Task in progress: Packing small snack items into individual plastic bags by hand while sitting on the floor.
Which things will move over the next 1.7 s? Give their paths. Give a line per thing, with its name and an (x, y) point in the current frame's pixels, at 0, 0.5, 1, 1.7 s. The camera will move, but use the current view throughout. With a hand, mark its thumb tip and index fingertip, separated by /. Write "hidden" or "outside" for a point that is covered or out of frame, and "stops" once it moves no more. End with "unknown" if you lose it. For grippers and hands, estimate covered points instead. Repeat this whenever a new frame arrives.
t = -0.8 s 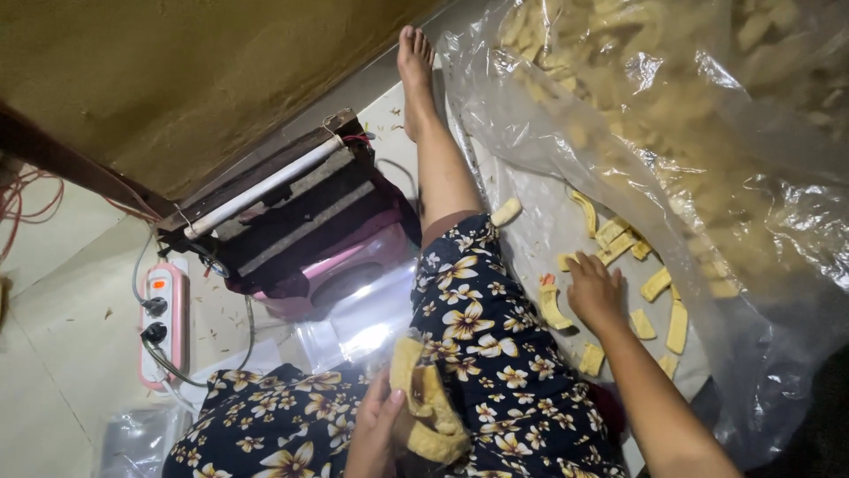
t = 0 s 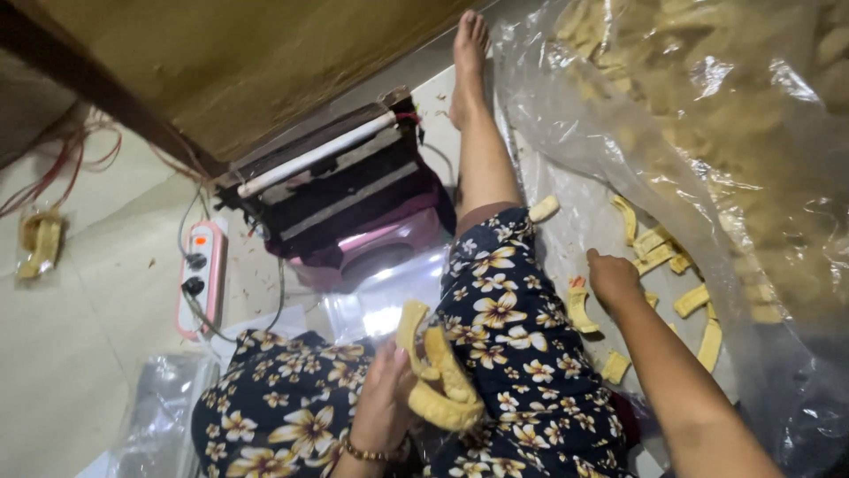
small clear plastic bag of yellow snack pieces: (439, 372) (438, 383) (458, 378) (436, 408)
left hand: (405, 354)/(419, 332) (443, 383)/(431, 320) (459, 413)/(448, 357) (435, 407)/(436, 368)
right hand: (596, 265)/(596, 264) (591, 260)/(592, 262) (490, 398)/(472, 369) (600, 303)/(601, 294)

